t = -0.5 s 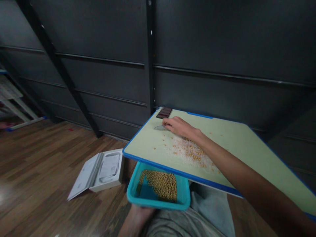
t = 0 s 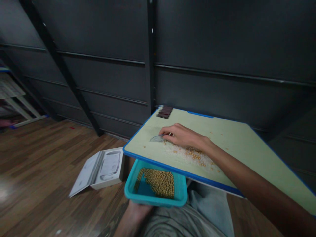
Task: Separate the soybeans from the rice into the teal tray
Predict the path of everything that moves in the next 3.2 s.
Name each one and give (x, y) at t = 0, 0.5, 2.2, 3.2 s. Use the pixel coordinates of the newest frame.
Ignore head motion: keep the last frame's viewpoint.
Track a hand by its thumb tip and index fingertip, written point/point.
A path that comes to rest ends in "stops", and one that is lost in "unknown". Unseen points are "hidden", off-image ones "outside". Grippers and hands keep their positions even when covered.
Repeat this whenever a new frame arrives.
clear plastic protractor: (158, 139) (144, 142) (162, 141) (156, 143)
right hand: (165, 137)/(160, 139) (150, 138)/(145, 140) (165, 139)/(159, 137) (160, 140)/(154, 138)

